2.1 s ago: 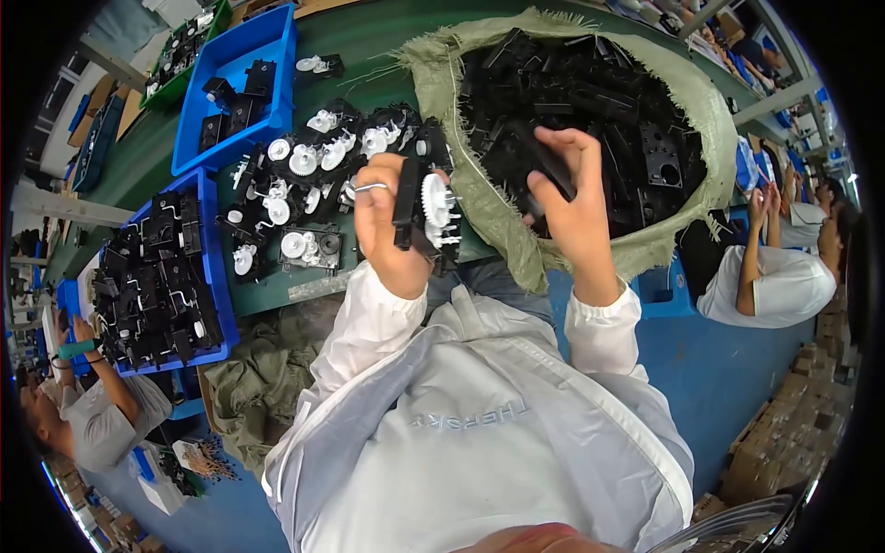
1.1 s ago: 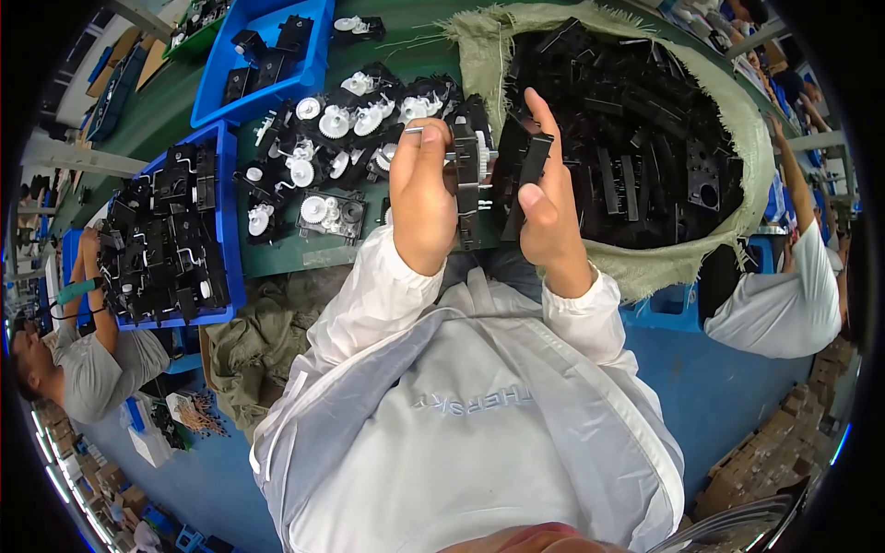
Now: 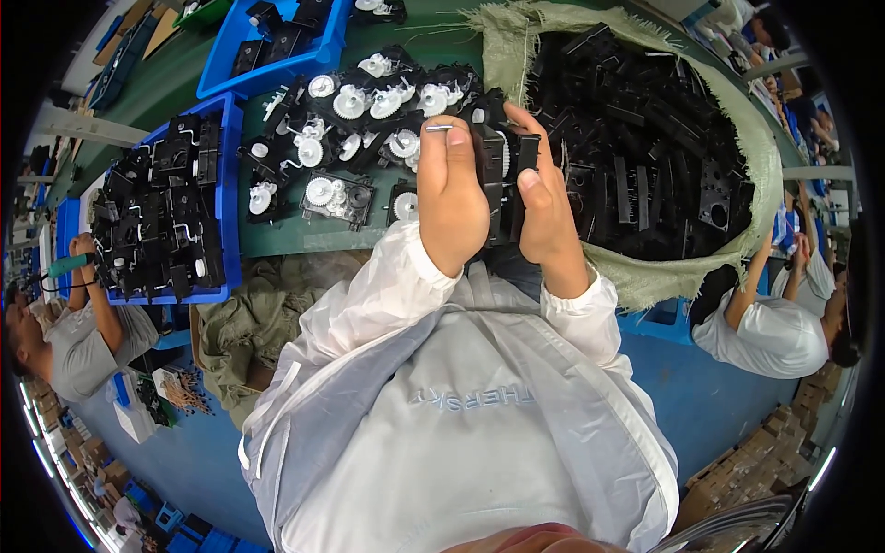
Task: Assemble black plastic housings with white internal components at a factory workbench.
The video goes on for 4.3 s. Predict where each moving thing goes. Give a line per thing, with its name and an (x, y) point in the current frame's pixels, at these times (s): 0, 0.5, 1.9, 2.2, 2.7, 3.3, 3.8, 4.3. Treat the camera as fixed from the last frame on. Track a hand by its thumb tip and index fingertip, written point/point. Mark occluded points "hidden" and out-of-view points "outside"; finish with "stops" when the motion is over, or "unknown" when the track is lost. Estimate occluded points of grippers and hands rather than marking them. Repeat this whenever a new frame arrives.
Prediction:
black housing base with white gears: (489, 169) (489, 180) outside stops
black plastic housing cover: (521, 177) (516, 179) outside stops
assembled black housing: (264, 17) (264, 17) (264, 17) (264, 17) outside outside outside outside
left hand: (456, 131)/(475, 136) (468, 151)/(481, 149) outside (291, 2)/(273, 3) (271, 17)/(254, 10) (293, 15)/(270, 15) outside outside
right hand: (521, 177)/(516, 110) (520, 173)/(513, 124) (590, 169)/(571, 156) (580, 186)/(569, 169) (570, 199)/(562, 181) stops

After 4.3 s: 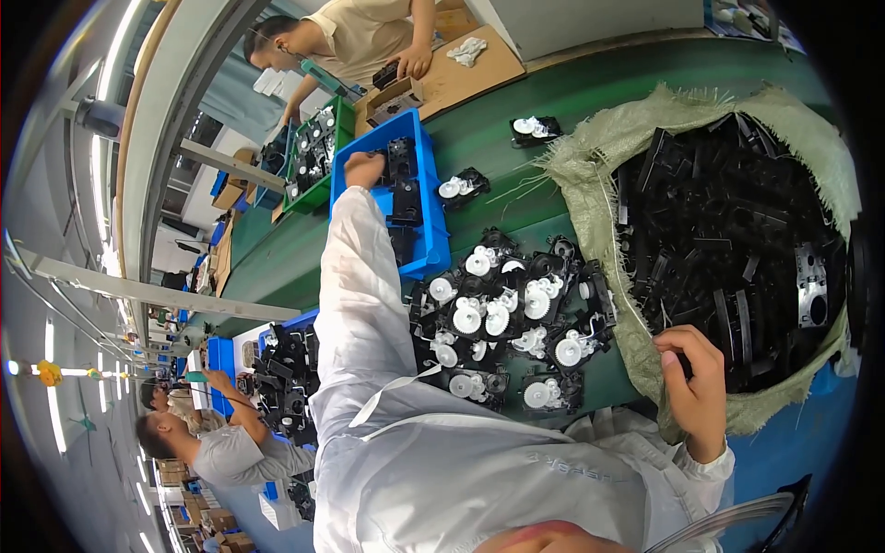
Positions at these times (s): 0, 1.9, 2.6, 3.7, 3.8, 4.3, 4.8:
assembled black housing: (405, 202) (387, 155) hidden (361, 203) stops
black housing base with white gears: (534, 130) (534, 130) (504, 174) (611, 352) (604, 356) (622, 338) (622, 344)
black plastic housing cover: hidden hidden hidden (723, 346) (715, 366) (674, 363) (660, 358)
left hand: (381, 170)/(371, 173) (397, 167)/(391, 166) (442, 178)/(437, 152) (610, 380)/(582, 317) (601, 384)/(570, 320) (615, 398)/(616, 319) (625, 373)/(576, 308)

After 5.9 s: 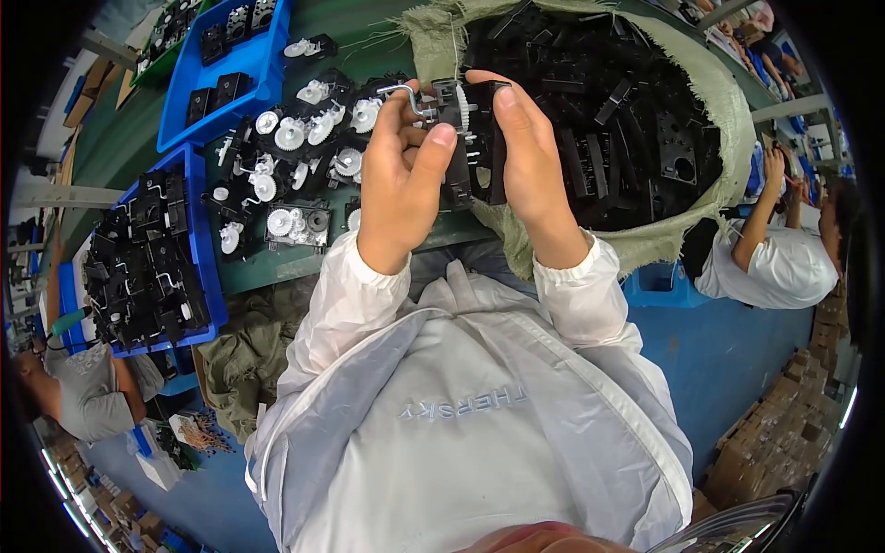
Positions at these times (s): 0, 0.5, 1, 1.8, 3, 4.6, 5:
black housing base with white gears: (454, 135) (451, 131) (432, 128) (445, 149) (210, 64) stops
black plastic housing cover: (488, 141) (481, 137) (452, 129) (455, 158) (210, 59) stops
left hand: (449, 132)/(419, 89) (457, 137)/(430, 97) (448, 143)/(425, 113) (446, 189)/(424, 126) (210, 73)/(200, 76) (216, 76)/(201, 72) (273, 43)/(262, 26)
right hand: (498, 94)/(467, 82) (495, 96)/(464, 81) (471, 101)/(439, 92) (508, 100)/(455, 86) (587, 187)/(576, 165) unknown

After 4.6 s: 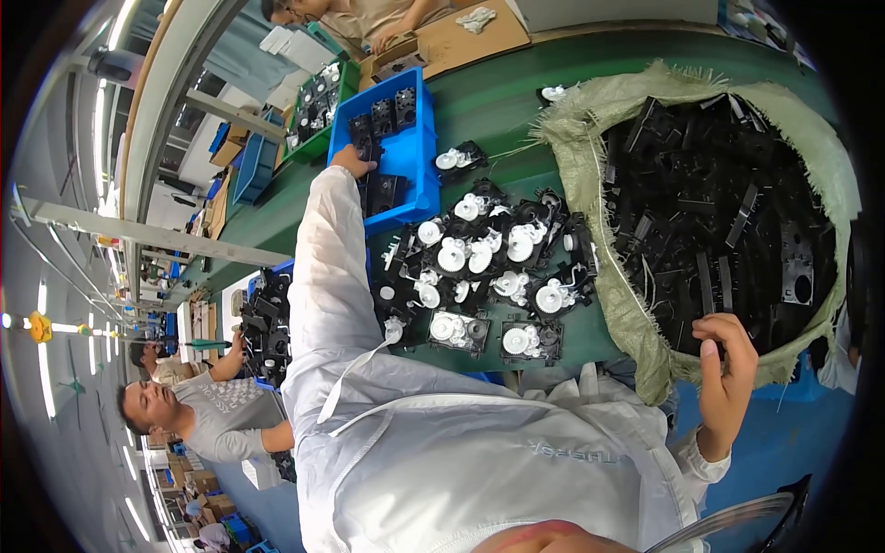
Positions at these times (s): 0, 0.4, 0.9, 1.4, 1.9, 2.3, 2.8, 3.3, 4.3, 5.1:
black housing base with white gears: (459, 159) (459, 159) (465, 139) (558, 349) (544, 352) (512, 331) (476, 295) (522, 297) (521, 284) (505, 300)
black plastic housing cover: hidden hidden hidden hidden (671, 167) (647, 132) (651, 148) (560, 319) (534, 313) (502, 318)
left hand: (371, 165)/(354, 158) (422, 145)/(407, 125) (449, 156)/(447, 123) (519, 369)/(569, 301) (540, 401)/(524, 295) (507, 369)/(512, 281) (467, 315)/(488, 267) (523, 317)/(529, 272) (525, 299)/(530, 271) (529, 331)/(515, 300)

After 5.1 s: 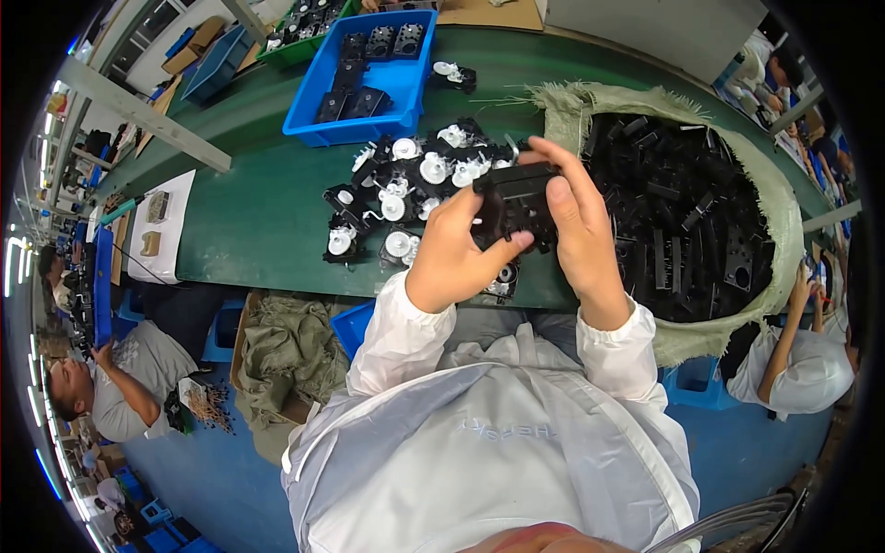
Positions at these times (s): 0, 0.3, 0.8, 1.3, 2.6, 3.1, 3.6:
black housing base with white gears: (513, 202) (493, 193) (460, 136) (376, 63) (392, 103) stops
black plastic housing cover: (523, 209) (502, 196) (468, 136) (377, 59) (392, 99) stops
black housing base with white gears: (452, 76) (452, 76) (452, 76) hidden (465, 67) (556, 168) (536, 158)
left hand: (522, 242)/(513, 211) (502, 237)/(491, 208) (459, 173)/(447, 126) (379, 113)/(378, 96) (361, 93)/(356, 79) (562, 200)/(541, 137) (526, 171)/(530, 141)
right hand: (561, 176)/(534, 156) (538, 147)/(506, 164) (505, 74)/(465, 93) (380, 38)/(396, 41) (465, 81)/(457, 39) (559, 183)/(554, 92) (594, 186)/(604, 154)

